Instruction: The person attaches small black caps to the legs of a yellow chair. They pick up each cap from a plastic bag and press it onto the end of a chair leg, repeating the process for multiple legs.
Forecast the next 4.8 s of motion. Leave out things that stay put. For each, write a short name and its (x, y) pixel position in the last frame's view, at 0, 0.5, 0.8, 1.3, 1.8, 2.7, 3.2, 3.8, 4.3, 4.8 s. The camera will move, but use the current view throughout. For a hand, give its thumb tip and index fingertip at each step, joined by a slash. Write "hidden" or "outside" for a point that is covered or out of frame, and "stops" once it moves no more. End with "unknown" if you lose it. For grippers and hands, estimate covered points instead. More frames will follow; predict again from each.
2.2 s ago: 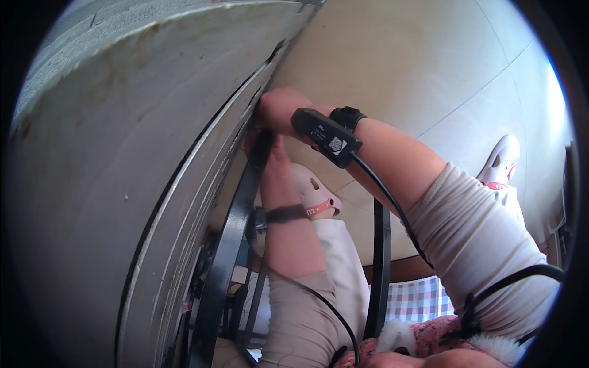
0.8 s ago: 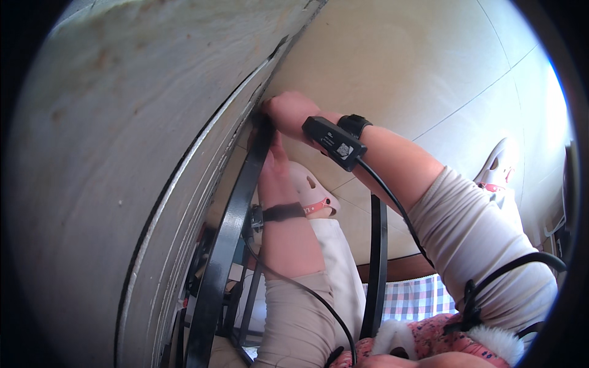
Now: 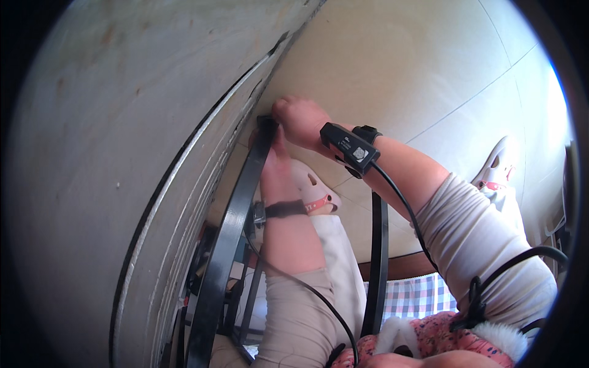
light wooden desk with black metal legs: (230, 230) (227, 232) (228, 232) (235, 232) (229, 237) (221, 236) (219, 238) (219, 241) (220, 230) (222, 229)
left hand: (255, 126)/(262, 118) (254, 122)/(261, 114) (255, 122)/(263, 114) (256, 131)/(268, 123) (250, 138)/(263, 128) (245, 137)/(247, 135) (251, 135)/(255, 130) (252, 134)/(258, 127) unknown
right hand: (284, 127)/(281, 117) (280, 121)/(279, 114) (286, 121)/(287, 114) (283, 140)/(288, 134) (279, 141)/(280, 139) (283, 140)/(281, 138) (281, 136)/(278, 133) (274, 135)/(263, 128) (255, 161)/(242, 153) (278, 134)/(274, 145)

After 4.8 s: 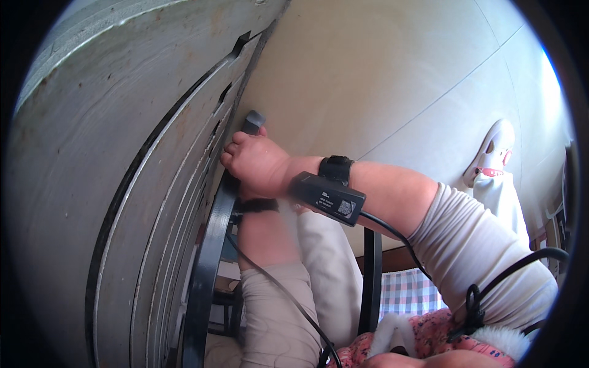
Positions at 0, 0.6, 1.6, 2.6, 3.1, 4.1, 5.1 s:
right hand: (266, 129)/(262, 141) (267, 127)/(261, 135) (250, 146)/(241, 140) (250, 115)/(247, 109) (244, 114)/(248, 112) (257, 103)/(257, 104) (252, 174)/(233, 152)

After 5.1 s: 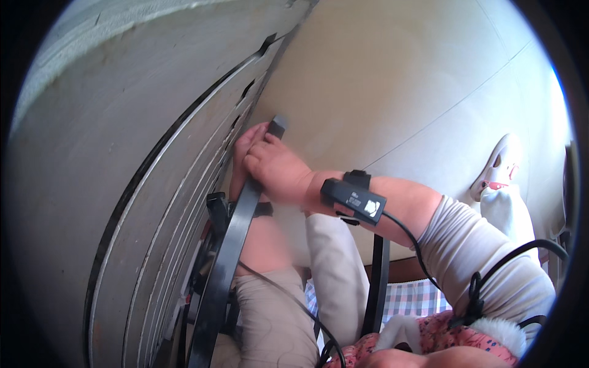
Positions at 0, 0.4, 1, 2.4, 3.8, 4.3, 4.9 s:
small dark leg cap: (280, 122) (280, 122) (280, 122) (280, 122) (287, 120) (283, 117) (289, 116)
light wooden desk with black metal legs: (234, 236) (241, 233) (244, 233) (242, 233) (237, 233) (232, 234) (244, 248)
left hand: (258, 128)/(266, 123) (271, 122)/(279, 121) (275, 128)/(277, 124) (271, 123)/(267, 121) (276, 118)/(282, 124) (272, 118)/(277, 127) (275, 122)/(284, 127)
right hand: (264, 186)/(247, 164) (267, 184)/(256, 173) (268, 183)/(258, 173) (266, 183)/(260, 175) (300, 120)/(292, 126) (291, 113)/(292, 126) (293, 113)/(297, 116)

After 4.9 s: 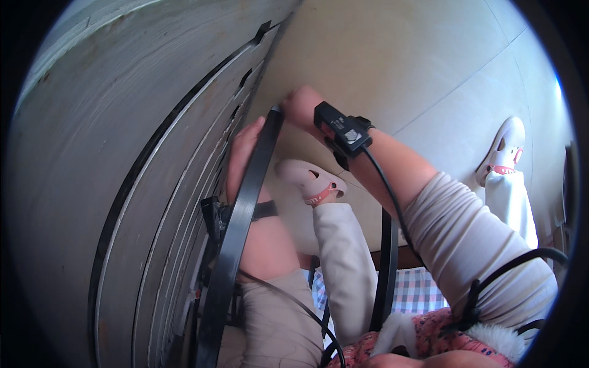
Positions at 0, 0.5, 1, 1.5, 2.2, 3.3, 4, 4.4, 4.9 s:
light wooden desk with black metal legs: (237, 230) (240, 226) (244, 227) (240, 224) (242, 224) (238, 222) (235, 222) (223, 223) outside
left hand: (260, 117)/(270, 121) (261, 115)/(270, 120) (263, 116)/(273, 120) (260, 120)/(269, 122) (260, 121)/(267, 120) (254, 121)/(260, 116) (260, 136)/(264, 131) (276, 132)/(269, 127) (268, 121)/(265, 124)
right hand: (280, 107)/(284, 109) (280, 109)/(278, 106) (273, 110)/(271, 106) (290, 126)/(291, 123) (286, 127)/(288, 127) (244, 149)/(250, 151) (250, 147)/(262, 148) (368, 167)/(366, 166) (493, 147)/(490, 135)

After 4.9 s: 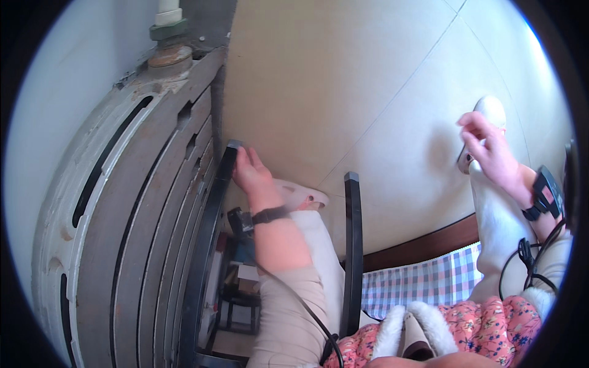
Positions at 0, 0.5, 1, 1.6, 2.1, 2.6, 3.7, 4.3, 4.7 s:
left hand: (237, 149)/(236, 151) (298, 158)/(294, 154) (427, 225)/(417, 223) (469, 216)/(459, 202) (460, 278)/(457, 266) (470, 362)/(475, 349) (460, 304)/(457, 298) outside unknown
right hand: (467, 137)/(462, 124) (495, 149)/(500, 109) (483, 140)/(486, 107) (469, 133)/(478, 102) (474, 264)/(479, 244) (500, 314)/(506, 295) outside outside outside

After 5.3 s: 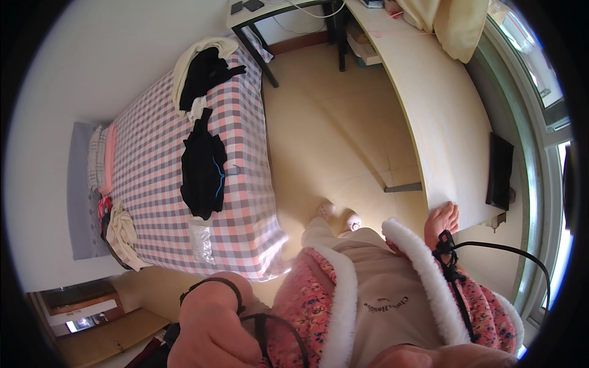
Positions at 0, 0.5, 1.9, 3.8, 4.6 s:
clear plastic bag: (202, 241) (202, 241) (202, 241) (185, 235) (227, 201)
left hand: outside (248, 221)/(248, 233) (290, 241)/(290, 252) (203, 254)/(191, 247) (252, 243)/(251, 216)
right hand: (440, 210)/(452, 203) (444, 208)/(455, 201) (443, 208)/(455, 202) (203, 213)/(203, 209) (241, 230)/(243, 232)

